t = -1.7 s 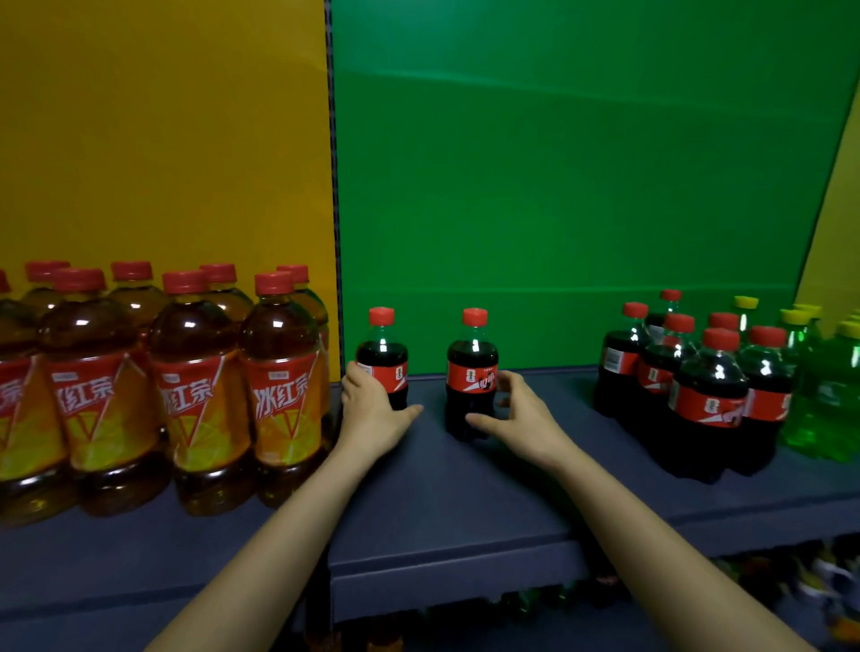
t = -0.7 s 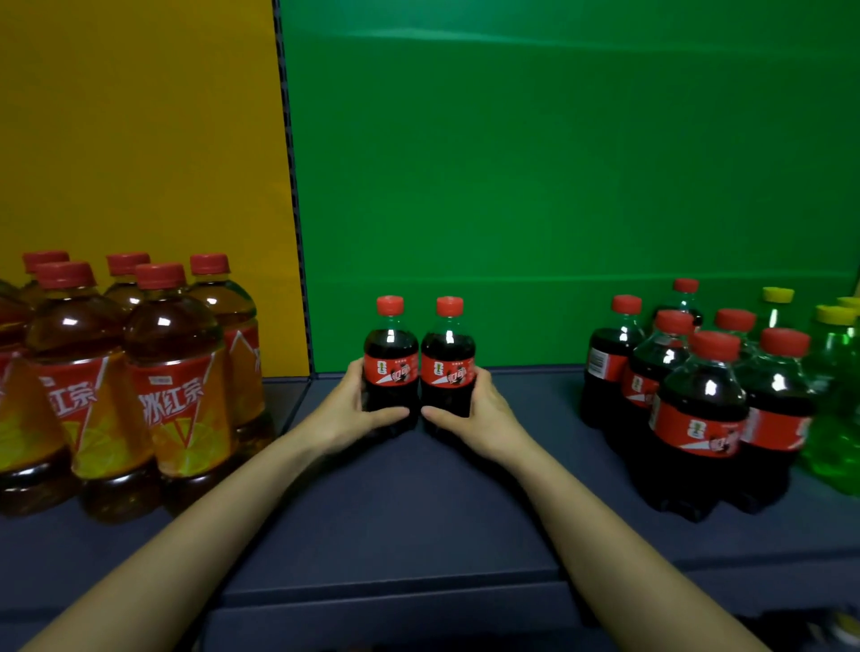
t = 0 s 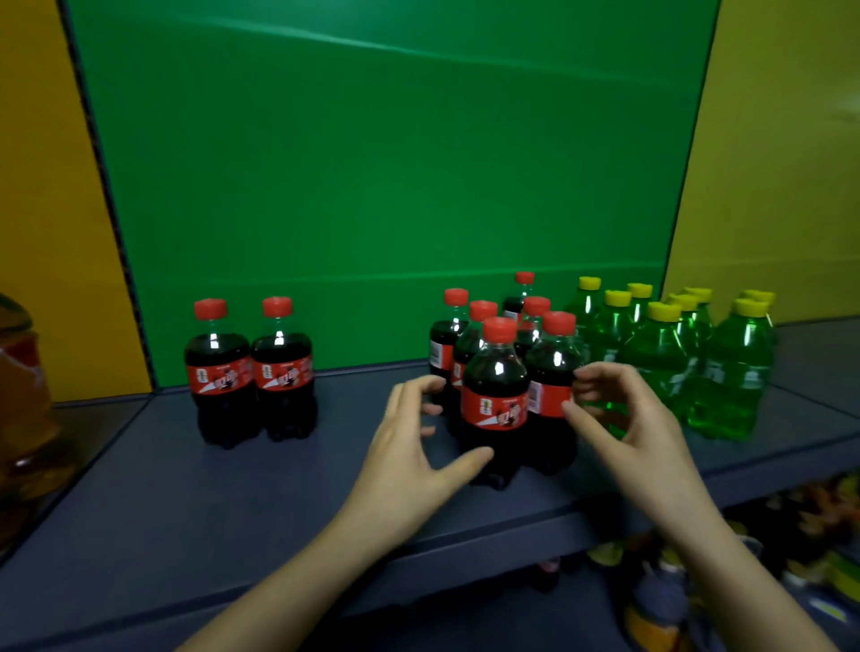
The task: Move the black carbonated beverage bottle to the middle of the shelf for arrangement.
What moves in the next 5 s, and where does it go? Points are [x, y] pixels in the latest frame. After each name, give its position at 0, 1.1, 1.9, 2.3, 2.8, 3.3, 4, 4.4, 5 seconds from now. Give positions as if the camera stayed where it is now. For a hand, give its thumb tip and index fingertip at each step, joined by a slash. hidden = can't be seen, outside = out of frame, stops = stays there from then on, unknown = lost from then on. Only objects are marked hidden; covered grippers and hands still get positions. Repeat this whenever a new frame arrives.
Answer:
small cola bottle with red cap: [494, 402] [345, 377] [208, 405] stops
small cola bottle with red cap: [554, 393] [470, 372] [289, 386] [283, 394] stops
small cola bottle with red cap: [472, 350] [472, 350] [472, 350] [472, 350] [472, 350] [480, 370] [368, 367] [369, 360] [370, 355]
small cola bottle with red cap: [532, 329] [532, 329] [532, 329] [532, 329] [532, 329] [535, 362] [432, 361] [424, 358] [423, 353]
left hand: [492, 443]/[455, 378] [395, 428]/[350, 376] [240, 448]/[211, 388] [243, 448]/[207, 388] [323, 416]/[307, 398] [509, 411]/[463, 368] [396, 398]/[353, 377] [392, 391]/[354, 369] [394, 386]/[344, 351]
right hand: [557, 406]/[566, 379] [443, 432]/[464, 378] [256, 436]/[305, 380] [249, 447]/[299, 394] [481, 374]/[477, 354] [511, 411]/[531, 363] [412, 405]/[428, 361] [403, 391]/[430, 358] [410, 384]/[434, 368]

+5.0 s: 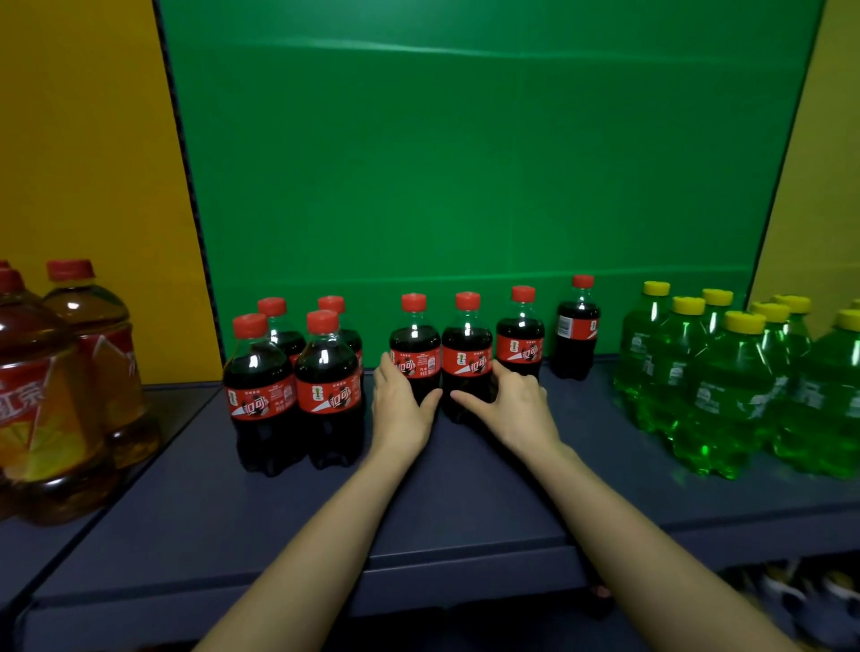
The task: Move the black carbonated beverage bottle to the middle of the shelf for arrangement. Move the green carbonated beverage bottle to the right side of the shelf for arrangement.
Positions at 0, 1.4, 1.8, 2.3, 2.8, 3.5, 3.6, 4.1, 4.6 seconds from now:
small cola bottle with red cap: [415, 356] [422, 326] stops
small cola bottle with red cap: [520, 341] [530, 346] [536, 376] [414, 393] [414, 386] [433, 387] stops
small cola bottle with red cap: [576, 328] [573, 329] [585, 348] [493, 378] [478, 384] stops
green soda bottle with yellow cap: [828, 395] [828, 395] [828, 395] [828, 395] [828, 395] [828, 395] [828, 395] [828, 395] [848, 388]
left hand: [438, 388]/[392, 351] [552, 377]/[510, 350] [564, 412]/[520, 368] [444, 434]/[403, 387] [441, 426]/[399, 381] [572, 426]/[567, 403] [668, 438]/[664, 425] outside/[830, 376] outside/[792, 390]
right hand: [454, 387]/[480, 372] [549, 355]/[583, 339] [545, 376]/[582, 355] [452, 413]/[492, 368] [455, 427]/[492, 371] [653, 430]/[649, 410] [737, 433]/[732, 415] outside [842, 420]/[837, 369]

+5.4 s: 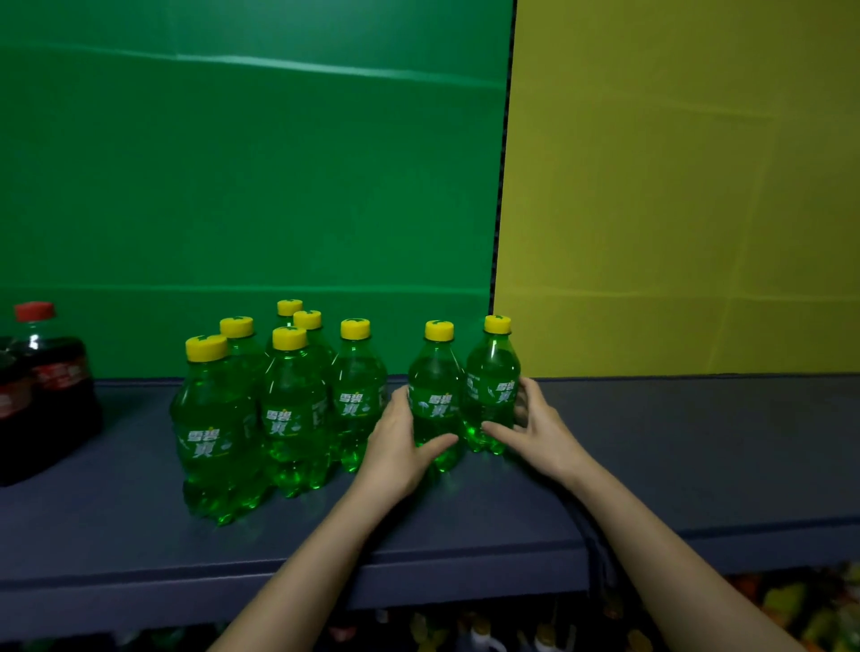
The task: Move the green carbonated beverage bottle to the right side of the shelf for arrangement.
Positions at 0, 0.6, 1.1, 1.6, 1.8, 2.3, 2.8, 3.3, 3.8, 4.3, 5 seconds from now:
green soda bottle with yellow cap: [437, 394] [439, 382] [433, 357] stops
green soda bottle with yellow cap: [492, 384] [490, 378] [481, 350] stops
green soda bottle with yellow cap: [294, 411] [294, 411] [294, 411] [301, 412] [339, 418] [439, 407] stops
green soda bottle with yellow cap: [357, 393] [357, 393] [357, 393] [364, 403] [420, 401] [508, 408] stops
green soda bottle with yellow cap: [243, 356] [243, 356] [243, 356] [243, 356] [243, 356] [243, 356] [243, 356] [243, 356] [234, 384] [267, 389] [301, 382]
green soda bottle with yellow cap: [314, 350] [314, 350] [314, 350] [314, 350] [314, 350] [314, 350] [314, 350] [314, 350] [297, 379] [323, 382] [318, 381]
left hand: [455, 432]/[422, 386] [442, 433]/[407, 391] [319, 440]/[261, 372] [325, 453]/[263, 416] [367, 461]/[306, 411] [469, 447]/[417, 401] [480, 458]/[411, 398] [283, 448]/[245, 395] [264, 417]/[214, 374] [278, 423]/[252, 377] [311, 413]/[287, 371]
right hand: [481, 425]/[502, 374] [484, 411]/[518, 361] [346, 421]/[383, 360] [342, 441]/[388, 386] [398, 447]/[440, 375] [491, 454]/[505, 395] [486, 451]/[513, 390] [341, 436]/[342, 398] [272, 406]/[341, 358] [323, 418]/[377, 370] [341, 412]/[390, 366]

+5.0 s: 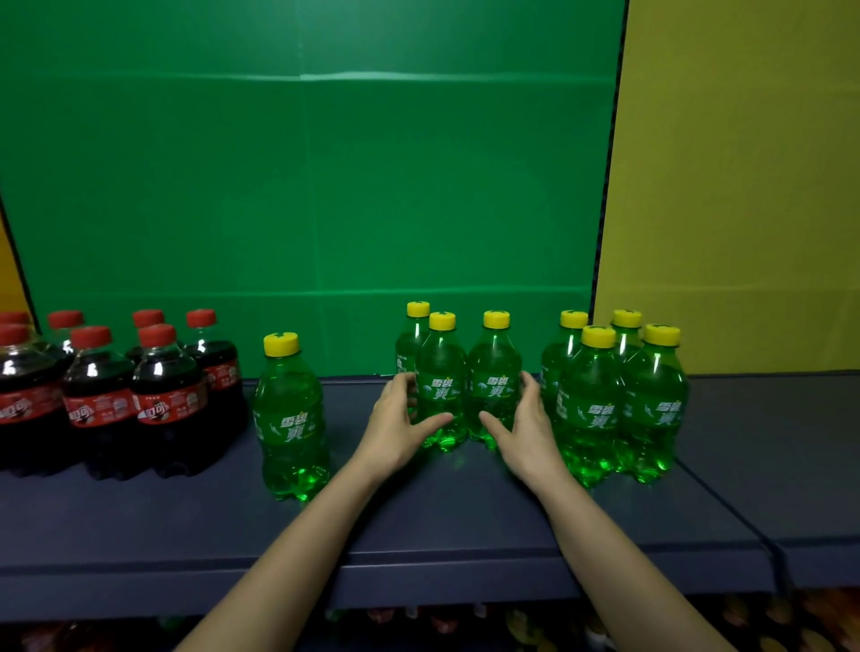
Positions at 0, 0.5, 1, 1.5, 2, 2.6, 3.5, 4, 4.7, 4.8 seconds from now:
green soda bottle with yellow cap: [290, 417] [290, 417] [290, 417] [290, 417] [290, 417] [353, 412] [506, 408] [505, 404] [495, 406] [494, 407]
green soda bottle with yellow cap: [441, 380] [443, 381] [443, 381] [443, 381] [443, 381] [443, 381] [443, 381] [443, 381] [444, 334] [444, 333]
green soda bottle with yellow cap: [494, 379] [485, 373] [484, 366] [484, 366] [484, 366] [484, 366] [484, 366] [484, 366] [510, 342] [510, 342]
green soda bottle with yellow cap: [413, 343] [413, 343] [417, 349] [408, 313] [350, 215] [190, 325] [442, 410] stops
left hand: [451, 411]/[420, 370] [415, 358]/[391, 350] [422, 390]/[418, 362] [424, 332]/[395, 319] [370, 234]/[341, 215] [213, 355]/[210, 316] [449, 443]/[438, 390] [465, 446]/[446, 389] [497, 450]/[435, 360] [497, 448]/[436, 362]
right hand: [479, 410]/[519, 365] [481, 424]/[521, 377] [481, 428]/[518, 378] [481, 430]/[519, 380] [319, 459]/[338, 399] [296, 459]/[331, 397] [479, 444]/[530, 387] [498, 446]/[544, 390] [626, 437]/[626, 362] [625, 433]/[624, 361]

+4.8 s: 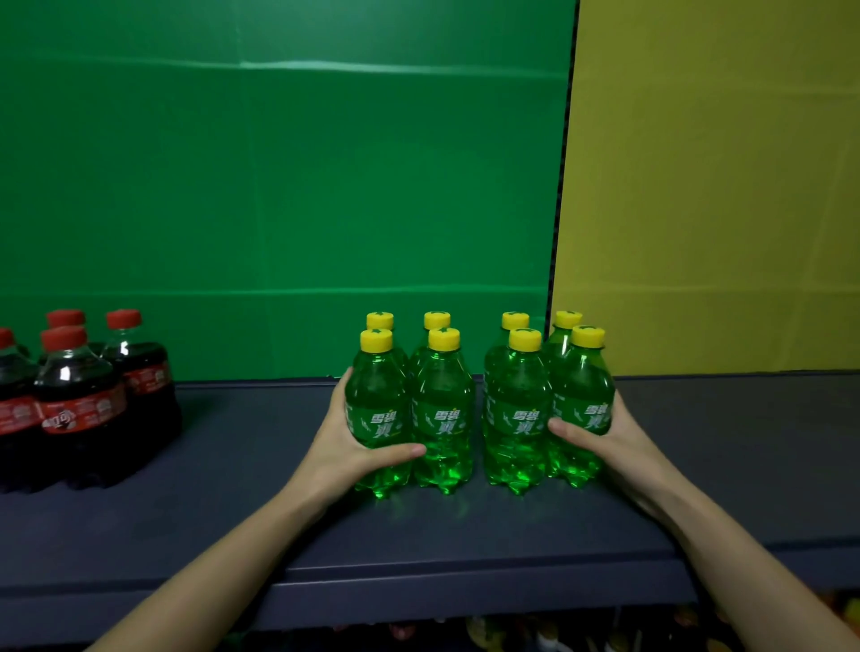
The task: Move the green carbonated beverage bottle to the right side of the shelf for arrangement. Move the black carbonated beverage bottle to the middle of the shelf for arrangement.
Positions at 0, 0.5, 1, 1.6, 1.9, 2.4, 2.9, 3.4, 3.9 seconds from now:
small cola bottle with red cap: [66, 325] [66, 325] [66, 325] [66, 325] [66, 325] [66, 325] [66, 325] [23, 345] [22, 341]
small cola bottle with red cap: [142, 375] [142, 375] [142, 375] [142, 375] [142, 375] [142, 375] [113, 342] [56, 348] [23, 345]
small cola bottle with red cap: [11, 410] [11, 410] [11, 410] [11, 410] [11, 410] [11, 410] [11, 410] outside outside
small cola bottle with red cap: [82, 407] [82, 407] [82, 407] [82, 407] [82, 407] [82, 407] [81, 406] [36, 407] [22, 406]
green soda bottle with yellow cap: [563, 343] [551, 343] [549, 342] [538, 339] [538, 339] hidden hidden hidden hidden
green soda bottle with yellow cap: [383, 335] [396, 346] [396, 343] [383, 364] stops
green soda bottle with yellow cap: [429, 345] [446, 332] [446, 332] [435, 347] [435, 347] hidden hidden hidden hidden
left hand: [425, 456]/[372, 365] [426, 449]/[386, 376] [409, 460]/[361, 380] [105, 519]/[105, 522] outside outside outside outside outside
right hand: [550, 440]/[567, 364] [541, 423]/[559, 358] [548, 419]/[568, 357] [501, 469]/[518, 426] [267, 520]/[262, 482] [77, 446]/[132, 396] [10, 433]/[121, 347] outside/[62, 365] outside/[36, 371]

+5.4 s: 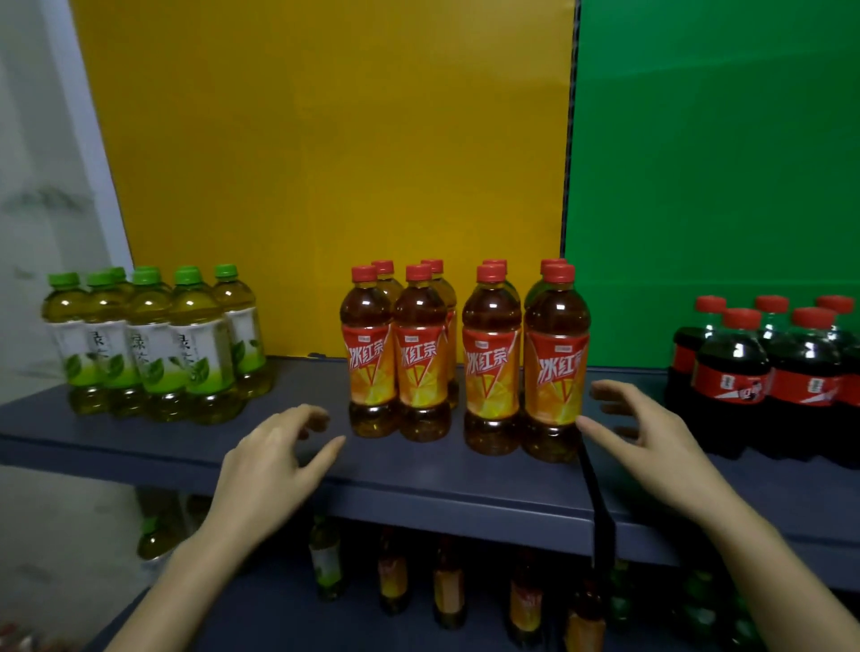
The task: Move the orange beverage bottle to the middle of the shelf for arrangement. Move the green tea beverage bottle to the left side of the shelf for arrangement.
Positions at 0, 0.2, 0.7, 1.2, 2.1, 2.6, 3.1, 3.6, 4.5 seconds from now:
green tea bottle with white label: [74, 344] [74, 344] [74, 344] [74, 344] [74, 344] [74, 344] [74, 344] [72, 342] [91, 342]
left hand: [343, 440]/[331, 420] [372, 410]/[337, 359] [376, 389]/[384, 335] [379, 392]/[390, 339] [358, 396]/[360, 368] [157, 397]/[167, 403] [5, 412]/[28, 412] [67, 373]/[74, 330] [76, 376]/[127, 341]
right hand: [574, 424]/[582, 385] [546, 402]/[575, 349] [513, 392]/[537, 336] [513, 392]/[532, 347] [544, 395]/[569, 367] [354, 399]/[376, 398] [218, 411]/[219, 400] [165, 374]/[215, 323] [165, 374]/[214, 324]

